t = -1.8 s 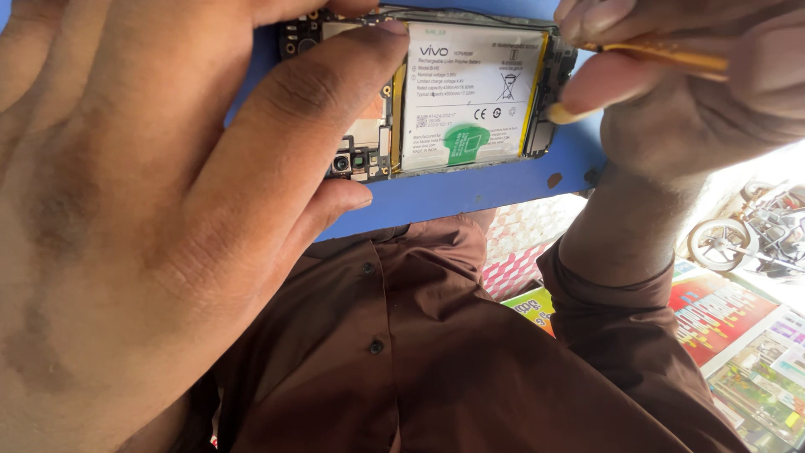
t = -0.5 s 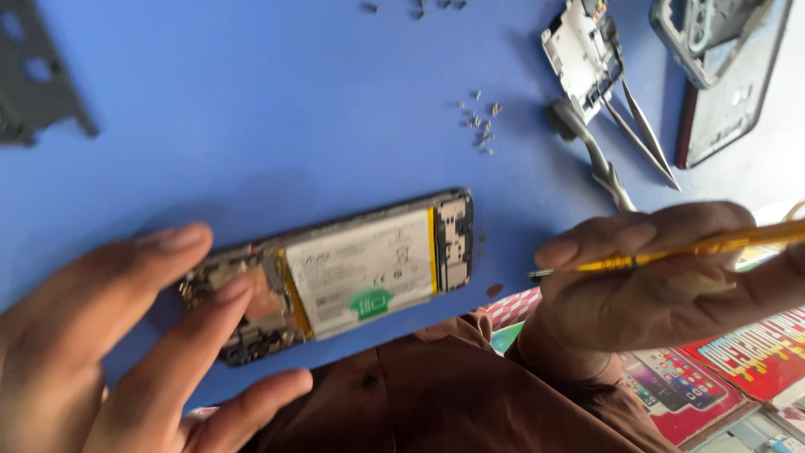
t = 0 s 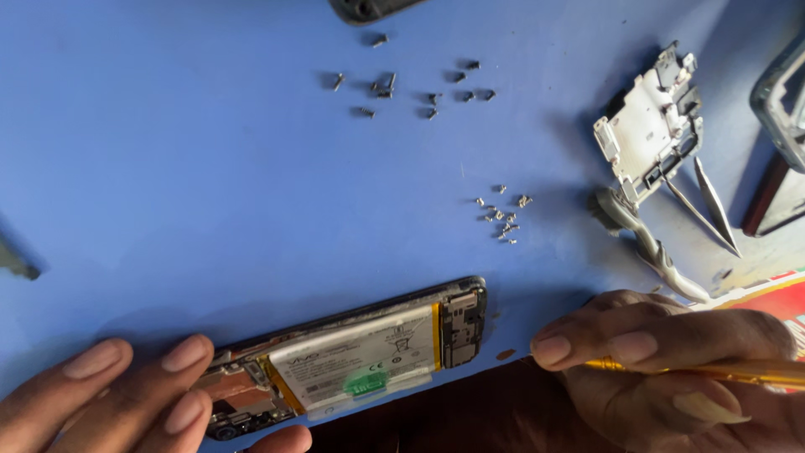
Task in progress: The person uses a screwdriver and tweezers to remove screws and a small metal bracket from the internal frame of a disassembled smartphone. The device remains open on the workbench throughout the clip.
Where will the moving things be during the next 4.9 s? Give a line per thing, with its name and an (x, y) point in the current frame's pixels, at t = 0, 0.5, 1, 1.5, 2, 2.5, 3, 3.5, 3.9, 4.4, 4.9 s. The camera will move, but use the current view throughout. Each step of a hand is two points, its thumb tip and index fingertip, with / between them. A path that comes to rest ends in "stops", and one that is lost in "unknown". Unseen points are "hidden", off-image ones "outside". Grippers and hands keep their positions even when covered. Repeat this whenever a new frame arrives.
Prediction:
opened Vivo smartphone: (340, 360) (327, 373) (334, 369) (353, 355) (359, 355) (347, 370) (347, 370) (358, 366) (354, 357) (355, 367) (349, 368)
orange precision screwdriver: (698, 370) (709, 388) (695, 377) (679, 364) (695, 334) outside outside outside outside outside outside
left hand: (240, 421)/(198, 361) (216, 449)/(148, 391) (267, 439)/(165, 386) (320, 431)/(202, 366) (352, 416)/(229, 382) outside outside outside outside outside outside
right hand: (661, 389)/(635, 330) (623, 348)/(578, 351) (596, 345)/(573, 329) (623, 358)/(606, 330) (653, 338)/(619, 305) outside outside (433, 420)/(569, 385) (432, 408)/(577, 358) (434, 419)/(602, 364) (443, 427)/(642, 388)

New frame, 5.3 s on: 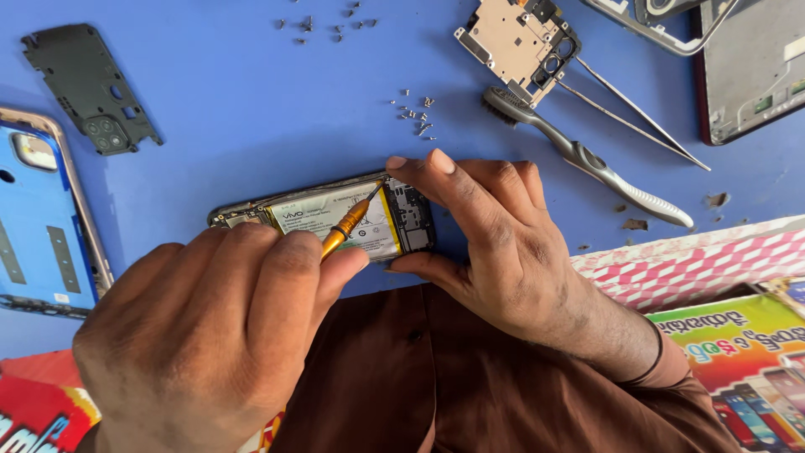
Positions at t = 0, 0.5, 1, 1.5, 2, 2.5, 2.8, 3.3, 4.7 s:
orange precision screwdriver: (324, 249) (328, 239) (341, 233) (344, 234) (352, 220) (351, 219) (343, 220) (355, 208) (276, 365)
left hand: (359, 262)/(293, 243) (337, 256)/(297, 248) (317, 257)/(309, 241) (326, 275)/(290, 250) (344, 256)/(315, 208) (332, 233)/(306, 222) (342, 235)/(290, 233) (333, 209)/(318, 252) (299, 375)/(287, 340)
right hand: (389, 266)/(441, 157) (398, 259)/(446, 153) (400, 257)/(443, 153) (402, 255)/(446, 152) (403, 250)/(449, 153) (399, 252)/(447, 150) (399, 254)/(445, 147) (397, 259)/(445, 155) (387, 372)/(405, 302)

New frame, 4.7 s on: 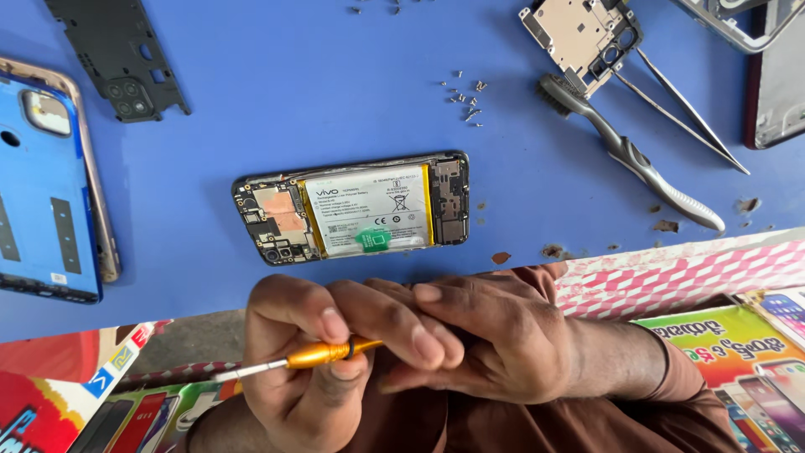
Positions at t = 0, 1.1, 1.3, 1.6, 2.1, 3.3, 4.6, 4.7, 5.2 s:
opened Vivo smartphone: (355, 208) (355, 208) (355, 208) (355, 208) (355, 208) (365, 236) (377, 248) stops
orange precision screwdriver: (327, 354) (432, 351) (428, 339) (437, 339) (596, 344) (609, 308) (620, 309) (619, 309) (612, 308)
left hand: (353, 364)/(337, 327) (419, 364)/(393, 348) (418, 353)/(395, 335) (419, 349)/(398, 335) (490, 368)/(474, 310) (417, 272)/(390, 193) (424, 283)/(401, 218) (425, 279)/(401, 214) (419, 274)/(401, 212)
right hand: (419, 366)/(447, 292) (503, 357)/(502, 294) (513, 331)/(516, 287) (504, 337)/(526, 292) (670, 372)/(619, 340) (603, 322)/(612, 289) (627, 321)/(628, 298) (631, 317)/(630, 296) (617, 313)/(621, 295)

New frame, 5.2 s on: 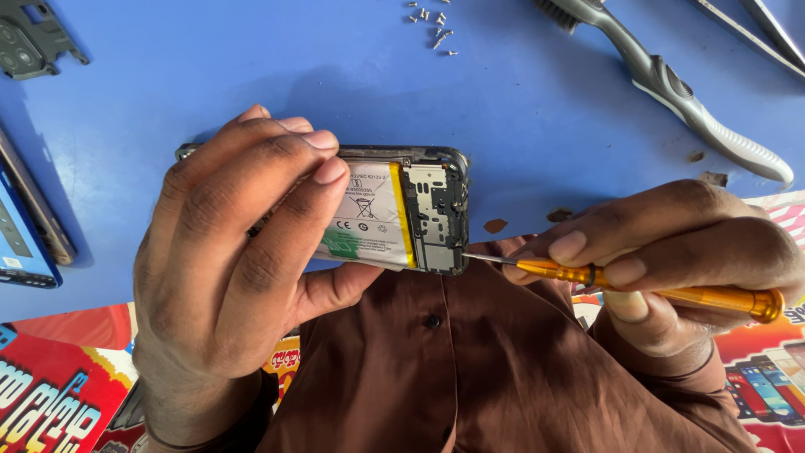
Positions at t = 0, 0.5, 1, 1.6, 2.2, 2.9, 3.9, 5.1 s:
opened Vivo smartphone: (335, 208) (329, 199) (323, 195) (326, 188) (312, 168) (294, 164) (286, 177) (293, 179)
orange precision screwdriver: (623, 281) (611, 273) (610, 260) (613, 254) (614, 239) (671, 231) outside outside
left hand: (382, 242)/(336, 164) (379, 232)/(332, 155) (377, 225)/(326, 149) (379, 223)/(341, 143) (382, 204)/(348, 128) (393, 220)/(349, 113) (431, 223)/(401, 131) (430, 223)/(392, 127)
right hand: (628, 287)/(637, 263) (608, 280)/(624, 253) (604, 265)/(622, 235) (605, 260)/(623, 235) (619, 231)/(633, 207) (709, 242)/(724, 201) outside (745, 103)/(773, 71)

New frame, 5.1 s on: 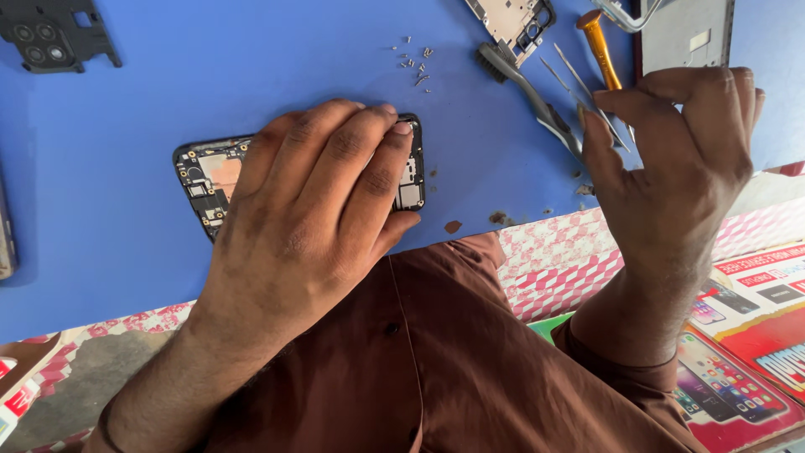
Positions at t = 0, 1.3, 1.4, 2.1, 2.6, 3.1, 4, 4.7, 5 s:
opened Vivo smartphone: (302, 176) (314, 179) (316, 179) (315, 177) (322, 173) (331, 166) (340, 162) (342, 150) (341, 148)
metal tweezers: (581, 96) (522, 204) (519, 204) (504, 184) (500, 181) (504, 169) (513, 159) (510, 156) (519, 156)
left hand: (411, 216)/(401, 127) (434, 218)/(387, 157) (438, 217)/(391, 155) (435, 220)/(393, 157) (441, 215)/(396, 151) (436, 201)/(392, 147) (431, 200)/(393, 145) (433, 193)/(396, 138) (439, 186)/(398, 135)
right hand: (599, 137)/(610, 115) (553, 195)/(582, 191) (549, 196)/(578, 191) (530, 178)/(559, 178) (532, 172)/(559, 175) (542, 160)/(566, 163) (541, 155)/(558, 163) (536, 154)/(559, 156) (539, 149)/(564, 160)

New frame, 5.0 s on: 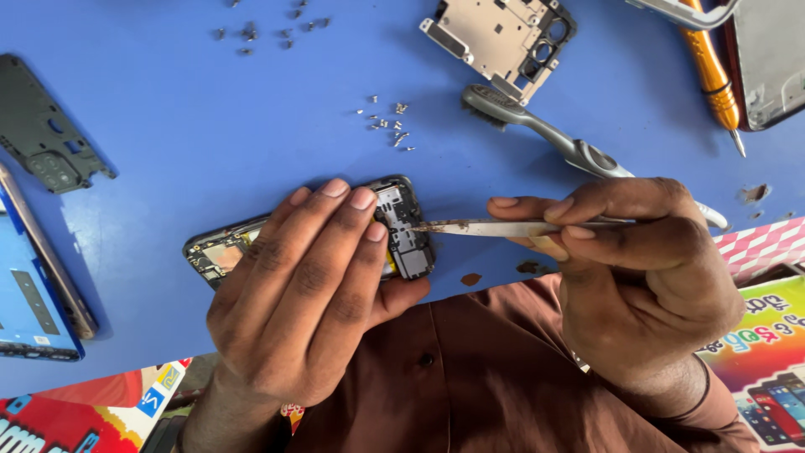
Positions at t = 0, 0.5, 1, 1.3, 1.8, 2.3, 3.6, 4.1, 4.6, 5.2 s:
opened Vivo smartphone: (312, 242) (302, 244) (300, 244) (302, 243) (311, 244) (329, 239) (352, 233) (361, 243) (308, 275) (245, 290)
metal tweezers: (526, 228) (531, 216) (521, 205) (517, 203) (531, 197) (561, 232) (553, 226) (565, 221) (583, 237) hidden
left hand: (429, 264)/(374, 217) (425, 273)/(377, 221) (423, 272)/(381, 224) (420, 272)/(375, 224) (429, 267)/(377, 221) (427, 267)/(377, 220) (429, 270)/(385, 226) (443, 267)/(386, 234) (415, 280)/(387, 243) (318, 315)/(268, 302)
right hand: (554, 217)/(584, 236) (568, 203)/(599, 223) (559, 191)/(601, 203) (549, 185)/(587, 193) (582, 190)/(610, 204) (611, 223)/(660, 212) (597, 231)/(606, 207) (611, 210)/(613, 195) (627, 221)/(612, 199) (476, 272)/(494, 273)

